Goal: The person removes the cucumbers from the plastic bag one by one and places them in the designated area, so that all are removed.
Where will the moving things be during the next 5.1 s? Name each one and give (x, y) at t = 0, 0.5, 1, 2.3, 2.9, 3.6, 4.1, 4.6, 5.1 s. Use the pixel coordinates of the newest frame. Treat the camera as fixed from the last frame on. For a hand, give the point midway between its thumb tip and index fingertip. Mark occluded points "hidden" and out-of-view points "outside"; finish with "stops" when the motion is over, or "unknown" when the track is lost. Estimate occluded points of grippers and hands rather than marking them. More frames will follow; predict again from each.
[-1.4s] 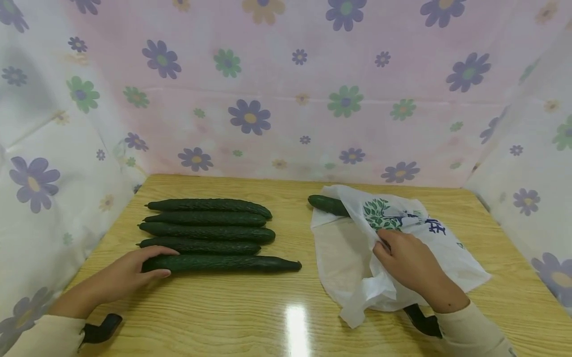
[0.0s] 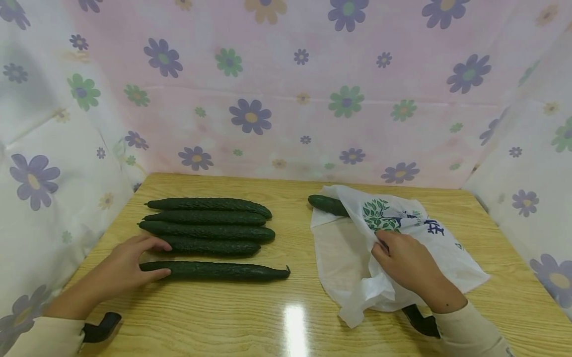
left hand: (176, 263) (182, 265) (205, 260) (305, 230) (334, 220) (334, 214) (335, 211) (334, 215) (334, 210)

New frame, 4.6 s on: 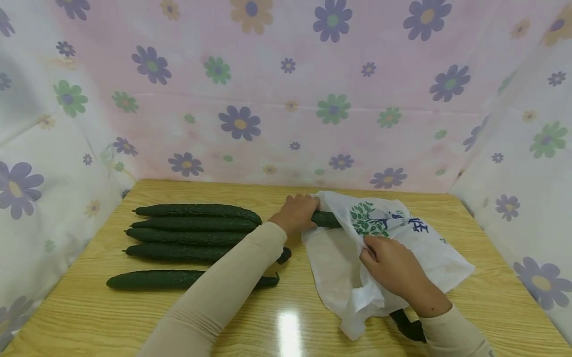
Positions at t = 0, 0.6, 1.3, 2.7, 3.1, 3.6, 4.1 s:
dark green cucumber: (327, 219) (325, 214) (321, 207) (271, 190) (255, 189) (238, 188) (230, 192)
left hand: (324, 220) (324, 215) (323, 207) (254, 184) (232, 182) (214, 183) (207, 187)

